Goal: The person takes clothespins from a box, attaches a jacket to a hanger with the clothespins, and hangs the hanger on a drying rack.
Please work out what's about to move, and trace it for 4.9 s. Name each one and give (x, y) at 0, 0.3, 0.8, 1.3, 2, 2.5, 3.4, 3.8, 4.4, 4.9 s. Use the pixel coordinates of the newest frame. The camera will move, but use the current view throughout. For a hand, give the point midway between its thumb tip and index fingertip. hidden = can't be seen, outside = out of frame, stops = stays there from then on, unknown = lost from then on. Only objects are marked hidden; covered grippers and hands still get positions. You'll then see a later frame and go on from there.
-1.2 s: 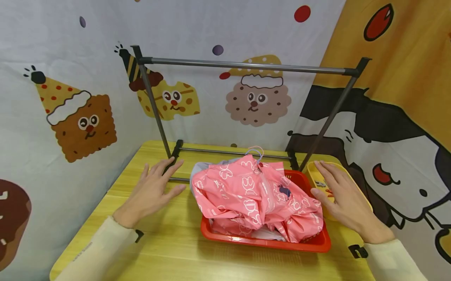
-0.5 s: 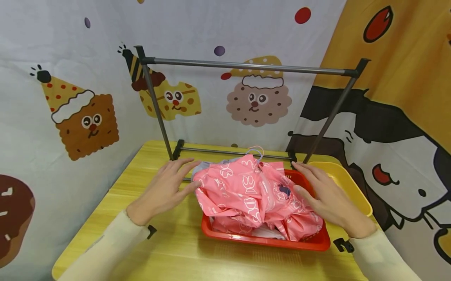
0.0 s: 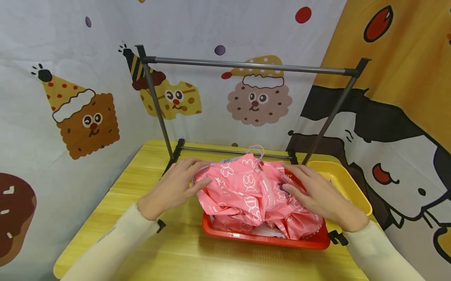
pink patterned jacket: (256, 197) (256, 197) (256, 196) (257, 196) (257, 194) (257, 190) (258, 184) (258, 180) stops
light blue hanger: (259, 159) (259, 159) (260, 159) (263, 158) (265, 153) (265, 145) (266, 133) (271, 127) (276, 124) (272, 125)
left hand: (212, 173) (214, 174) (219, 173) (219, 171) (216, 170) (212, 163) (207, 150) (208, 153) (204, 153) (210, 148)
right hand: (285, 178) (282, 179) (279, 180) (281, 180) (284, 177) (288, 171) (304, 166) (308, 158) (315, 157) (313, 156)

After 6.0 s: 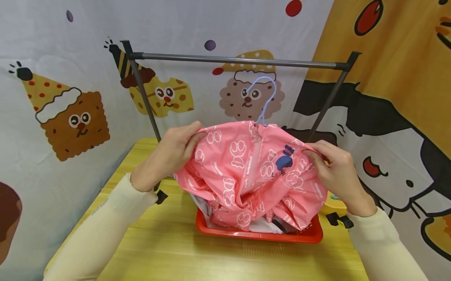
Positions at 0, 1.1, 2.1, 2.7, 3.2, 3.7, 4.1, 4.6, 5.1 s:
pink patterned jacket: (251, 173) (244, 175) stops
light blue hanger: (261, 119) (239, 119) (238, 121) stops
left hand: (206, 138) (189, 145) (189, 147) stops
right hand: (307, 153) (325, 153) (313, 169) (310, 176) unknown

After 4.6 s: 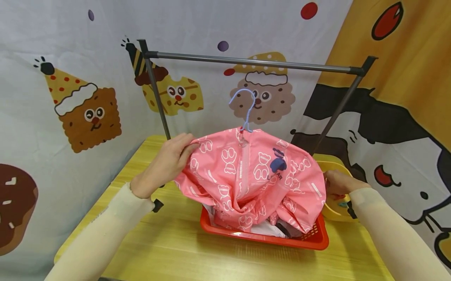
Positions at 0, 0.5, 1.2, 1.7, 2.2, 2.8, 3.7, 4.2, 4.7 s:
gray clothespin: hidden hidden (325, 169) (323, 159) (322, 148) (316, 143) (307, 133) (295, 133) (286, 132)
right hand: (322, 192) (323, 185) (327, 174) (323, 163) (322, 153) (317, 147) (308, 139) (299, 140) (288, 138)

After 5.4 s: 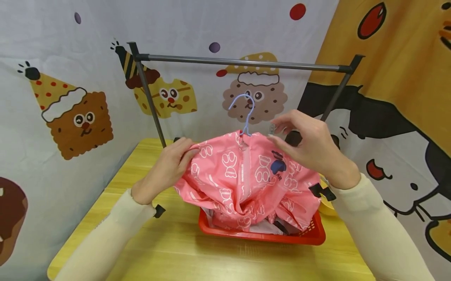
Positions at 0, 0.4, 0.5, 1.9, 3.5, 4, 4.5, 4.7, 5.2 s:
light blue hanger: (246, 129) (246, 130) (246, 130) (251, 130) hidden hidden (255, 127) stops
gray clothespin: (272, 130) (265, 128) (262, 128) (232, 129) (215, 135) (215, 140) stops
right hand: (274, 134) (267, 134) (264, 134) (232, 132) (215, 135) stops

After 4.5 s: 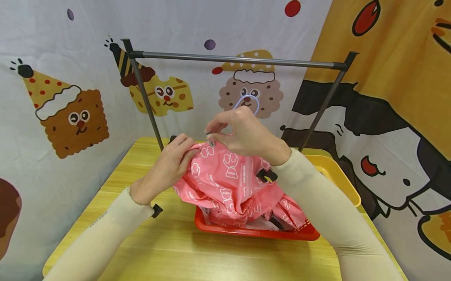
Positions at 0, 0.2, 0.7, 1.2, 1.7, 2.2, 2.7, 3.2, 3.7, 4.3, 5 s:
light blue hanger: (250, 125) (251, 125) (252, 125) (252, 124) (252, 125) (250, 127) (247, 128) (245, 129) stops
right hand: (209, 136) (209, 137) (209, 135) (208, 132) (208, 133) (221, 132) (239, 134) (253, 133) (264, 134) (280, 135) (296, 134)

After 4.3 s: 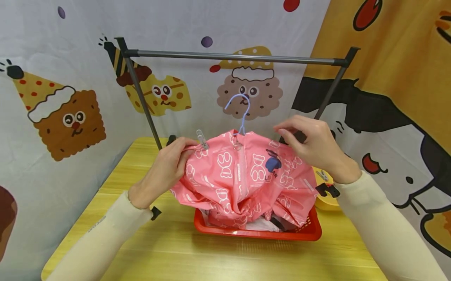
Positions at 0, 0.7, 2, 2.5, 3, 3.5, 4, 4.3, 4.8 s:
right hand: (280, 134) (296, 133) (314, 145) (317, 153) (318, 157) (318, 161) (318, 168) (317, 171) (317, 173)

